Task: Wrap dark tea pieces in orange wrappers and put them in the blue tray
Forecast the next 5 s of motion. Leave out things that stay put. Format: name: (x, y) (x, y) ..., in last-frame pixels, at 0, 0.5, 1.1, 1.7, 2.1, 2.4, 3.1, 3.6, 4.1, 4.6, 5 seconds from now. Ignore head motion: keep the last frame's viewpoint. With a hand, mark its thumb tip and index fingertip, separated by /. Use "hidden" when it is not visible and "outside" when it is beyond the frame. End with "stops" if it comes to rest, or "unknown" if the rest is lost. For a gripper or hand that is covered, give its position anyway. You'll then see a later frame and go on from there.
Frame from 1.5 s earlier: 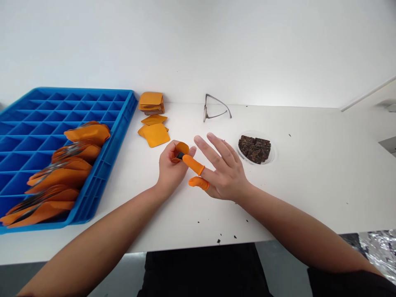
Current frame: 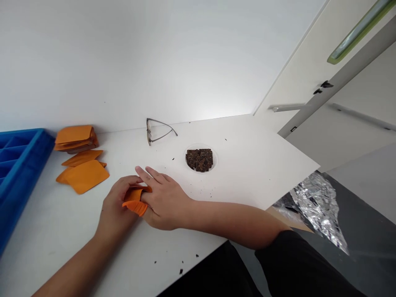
orange wrapper pouch: (133, 196) (137, 202) (135, 199) (137, 193) (135, 188) (132, 188) (131, 196) (138, 198) (140, 206) (137, 206) (137, 208)
left hand: (141, 195)/(142, 182) (146, 195)/(154, 171) (147, 196)/(151, 182) (147, 193)/(147, 186) (143, 193)/(141, 184) (143, 194)/(138, 183) (147, 192)/(143, 191) (150, 190)/(142, 195) (152, 195)/(145, 198) stops
right hand: (129, 213)/(135, 200) (128, 219)/(142, 206) (128, 218)/(138, 202) (139, 202)/(146, 193) (134, 203)/(140, 195) (138, 201)/(139, 193) (143, 194)/(138, 193) (199, 162)/(195, 158) (202, 165)/(198, 168) (207, 168)/(204, 172) (209, 167)/(208, 165)

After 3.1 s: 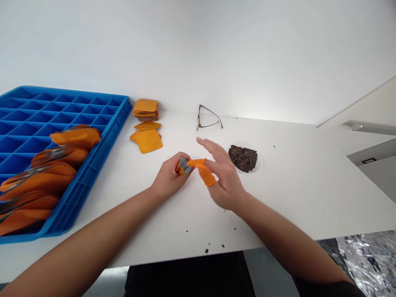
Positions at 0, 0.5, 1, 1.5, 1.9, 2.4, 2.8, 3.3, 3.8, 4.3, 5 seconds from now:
orange wrapper pouch: (183, 167) (185, 171) (187, 177) (186, 177) (185, 179) (184, 177) (184, 175) (185, 174) (192, 179) (190, 183) (194, 178)
square dark tea piece: hidden hidden hidden hidden (253, 161) (252, 161) (252, 160) (258, 161) (225, 186) (207, 183) (204, 185)
left hand: (193, 168)/(189, 166) (195, 168)/(188, 169) (197, 173)/(193, 173) (197, 174)/(192, 173) (197, 175)/(192, 174) (197, 174)/(191, 173) (195, 171)/(190, 171) (196, 171)/(191, 171) (198, 176)/(197, 175) (195, 181)/(198, 177) (199, 183)/(200, 174)
right hand: (200, 168)/(191, 167) (243, 158)/(239, 154) (244, 162)/(238, 164) (249, 167)/(243, 170) (252, 167)/(250, 164) (253, 165)/(255, 160) (260, 164)/(258, 161) (266, 161)/(267, 160) (237, 182)/(241, 186) (220, 181)/(218, 189) (215, 183)/(215, 186)

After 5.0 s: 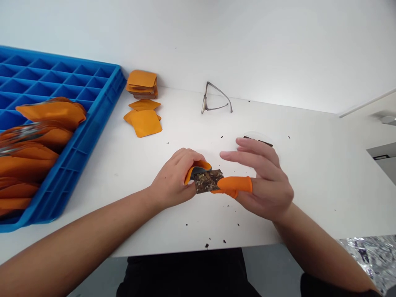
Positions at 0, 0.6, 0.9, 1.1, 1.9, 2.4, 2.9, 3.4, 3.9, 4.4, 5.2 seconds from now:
orange wrapper pouch: (197, 170) (199, 177) (200, 179) (198, 180) (196, 171) (195, 168) (196, 173) (197, 165) (198, 167) (199, 172) (199, 172)
square dark tea piece: (209, 181) (214, 195) (211, 194) (209, 192) (216, 177) (215, 172) (206, 177) (199, 167) (199, 170) (199, 172) hidden
left hand: (202, 175)/(204, 166) (211, 189)/(209, 173) (213, 190)/(210, 174) (212, 190)/(211, 175) (202, 176)/(204, 166) (202, 170)/(201, 161) (202, 174)/(205, 163) (205, 173)/(203, 162) (204, 175)/(204, 163) (202, 177)/(210, 163) (211, 180)/(213, 160)
right hand: (223, 179)/(223, 184) (226, 187)/(230, 192) (223, 189)/(226, 192) (223, 188)/(225, 192) (231, 175)/(230, 183) (231, 177)/(237, 194) (214, 183)/(219, 196) (213, 178)/(212, 172) (208, 182)/(207, 172) (206, 190)/(202, 176) (209, 183)/(203, 174)

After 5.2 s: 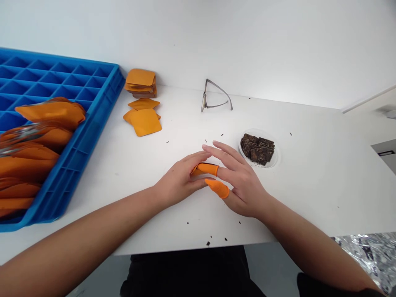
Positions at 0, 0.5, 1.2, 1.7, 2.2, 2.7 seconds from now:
orange wrapper pouch: (199, 170) (200, 171) (207, 167) (210, 165) (202, 167) (198, 171)
left hand: (212, 178)/(213, 158) (210, 174)/(213, 172) (202, 169)/(215, 164) (204, 164)/(207, 164) (208, 166)/(204, 164) (204, 168)/(198, 169)
right hand: (209, 181)/(203, 172) (210, 176)/(202, 172) (215, 169)/(211, 159) (223, 167)/(220, 158) (220, 167)/(213, 165) (215, 170)/(204, 167)

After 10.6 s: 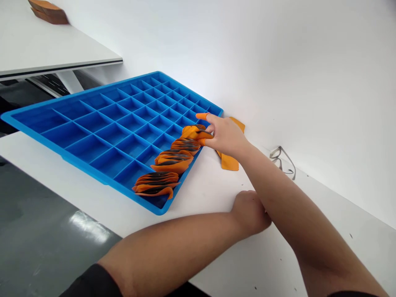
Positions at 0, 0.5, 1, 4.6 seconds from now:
right hand: (205, 140)/(196, 117) (202, 130)/(197, 128) (196, 137)/(200, 132) (188, 163)/(184, 171)

